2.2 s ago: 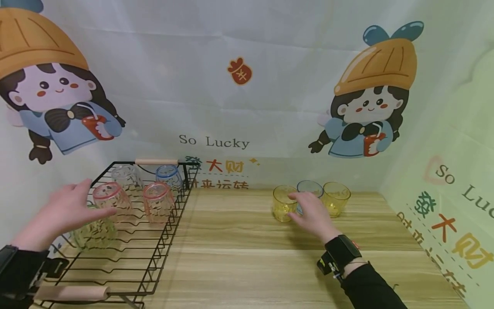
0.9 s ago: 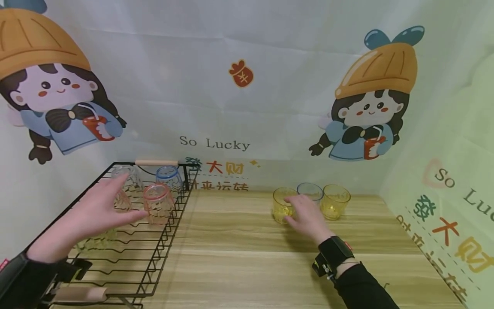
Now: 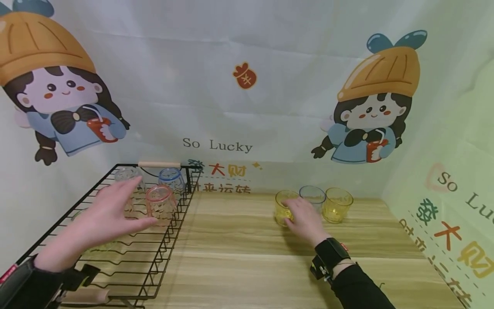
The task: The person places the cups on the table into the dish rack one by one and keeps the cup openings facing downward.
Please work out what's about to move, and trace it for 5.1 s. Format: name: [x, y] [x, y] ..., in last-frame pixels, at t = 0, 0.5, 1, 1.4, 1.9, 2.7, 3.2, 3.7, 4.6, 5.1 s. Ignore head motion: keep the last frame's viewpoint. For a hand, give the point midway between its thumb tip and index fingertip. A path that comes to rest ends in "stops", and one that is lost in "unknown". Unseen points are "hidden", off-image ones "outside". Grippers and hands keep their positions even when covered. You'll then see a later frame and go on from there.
yellow translucent cup: [286, 208] [286, 208] [287, 207] [286, 204] [282, 201] [271, 196] [264, 194] [254, 196] [243, 202] [245, 200]
left hand: [152, 194] [160, 195] [171, 194] [183, 193] [192, 192] [202, 195] [209, 196] [217, 198] [227, 201] [228, 198]
right hand: [275, 206] [277, 206] [280, 206] [281, 205] [279, 204] [272, 203] [269, 203] [261, 208] [255, 214] [257, 212]

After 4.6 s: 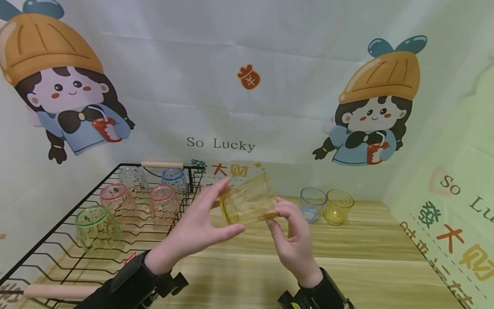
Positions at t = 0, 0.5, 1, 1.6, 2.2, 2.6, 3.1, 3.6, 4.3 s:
yellow translucent cup: [248, 199] [250, 198] [247, 197] [236, 196] [215, 193] [203, 192] [187, 195] [171, 197] [153, 204]
left hand: [231, 198] [233, 195] [233, 195] [221, 193] [201, 189] [190, 188] [177, 190] [162, 191] [153, 196]
right hand: [259, 211] [262, 209] [259, 209] [260, 208] [273, 209] [281, 209] [289, 208] [295, 207] [303, 207]

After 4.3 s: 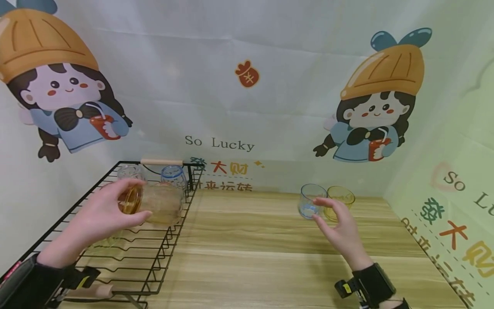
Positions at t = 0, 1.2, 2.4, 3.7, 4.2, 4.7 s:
yellow translucent cup: [151, 203] [145, 215] [148, 224] [152, 227] stops
left hand: [151, 194] [145, 204] [150, 212] [157, 212] [160, 203] [156, 200]
right hand: [303, 205] [307, 199] [306, 191] stops

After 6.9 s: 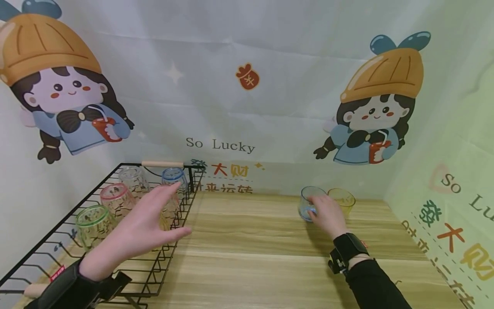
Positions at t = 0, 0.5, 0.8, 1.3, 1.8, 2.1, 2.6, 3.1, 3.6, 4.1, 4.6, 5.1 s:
blue translucent cup: [312, 203] [312, 204] [312, 205] [309, 204] [301, 203] [294, 202] [284, 196] [271, 194] [262, 196] [256, 197] stops
left hand: [186, 200] [191, 202] [194, 201] [202, 200] [203, 199] [204, 200] [211, 199] [218, 199] [227, 199] [233, 197] stops
right hand: [298, 202] [299, 201] [301, 203] [301, 204] [295, 205] [290, 205] [283, 204] [274, 206] [269, 208] [265, 212] stops

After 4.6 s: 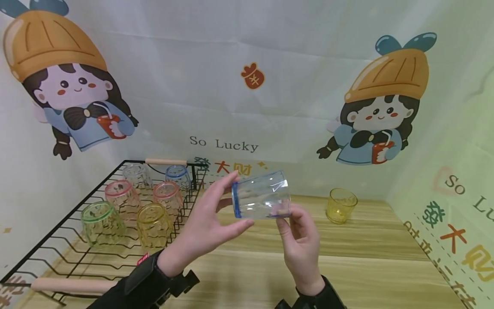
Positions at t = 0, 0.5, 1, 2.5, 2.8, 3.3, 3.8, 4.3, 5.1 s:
blue translucent cup: [261, 197] [259, 197] [250, 195] [201, 195] [192, 198] [171, 206] [154, 215] [135, 223] [104, 234]
left hand: [241, 194] [241, 194] [233, 192] [186, 189] [179, 191] [161, 196] [147, 204] [127, 208] [103, 217]
right hand: [269, 211] [266, 211] [275, 206] [321, 202] [325, 203] [325, 204] [326, 203] stops

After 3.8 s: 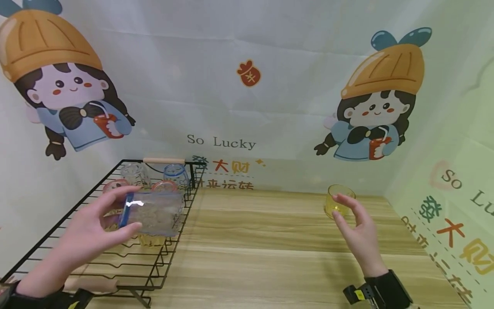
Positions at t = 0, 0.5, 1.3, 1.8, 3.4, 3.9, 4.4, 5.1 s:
blue translucent cup: [152, 214] [134, 222] [103, 233] [94, 241] [82, 253] stops
left hand: [145, 202] [125, 207] [101, 216] [96, 224] [81, 240] unknown

